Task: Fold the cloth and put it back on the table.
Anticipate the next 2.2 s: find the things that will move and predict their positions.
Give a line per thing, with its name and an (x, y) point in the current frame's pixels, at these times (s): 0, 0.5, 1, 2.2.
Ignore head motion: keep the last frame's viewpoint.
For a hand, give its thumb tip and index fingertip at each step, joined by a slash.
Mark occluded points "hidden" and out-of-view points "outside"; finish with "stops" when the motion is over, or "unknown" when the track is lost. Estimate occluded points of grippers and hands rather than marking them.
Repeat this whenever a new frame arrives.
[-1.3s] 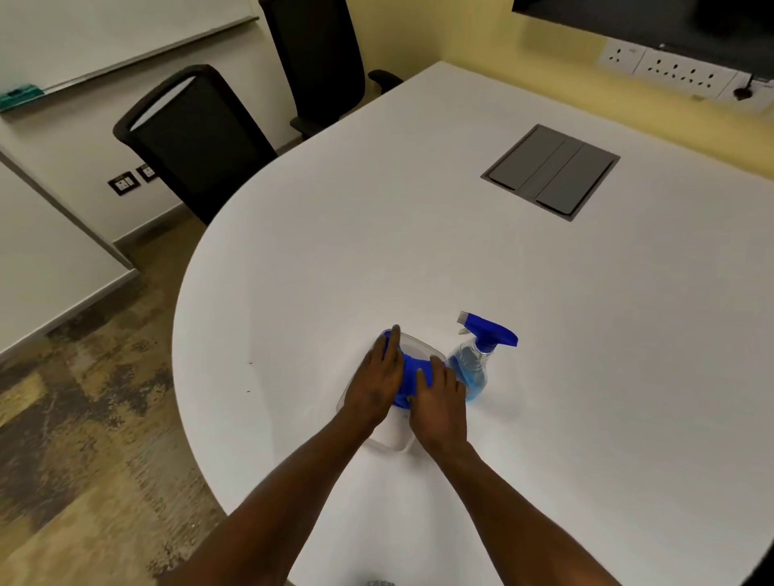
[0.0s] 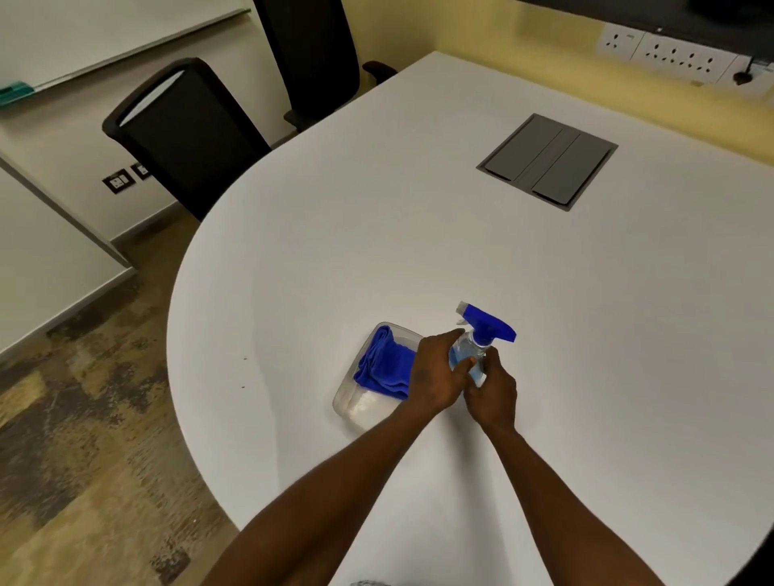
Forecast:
spray bottle with blue trigger head: (474, 347) (434, 354) (369, 397) (427, 419)
clear plastic tray: (380, 381) (380, 381) (380, 381) (453, 413)
folded blue cloth: (387, 365) (387, 365) (387, 365) (464, 396)
left hand: (475, 352)/(467, 341) (375, 370)/(378, 343) (345, 418)/(345, 391) (408, 429)/(407, 403)
right hand: (459, 369)/(475, 356) (425, 384)/(442, 355) (367, 419)/(382, 385) (461, 446)/(476, 433)

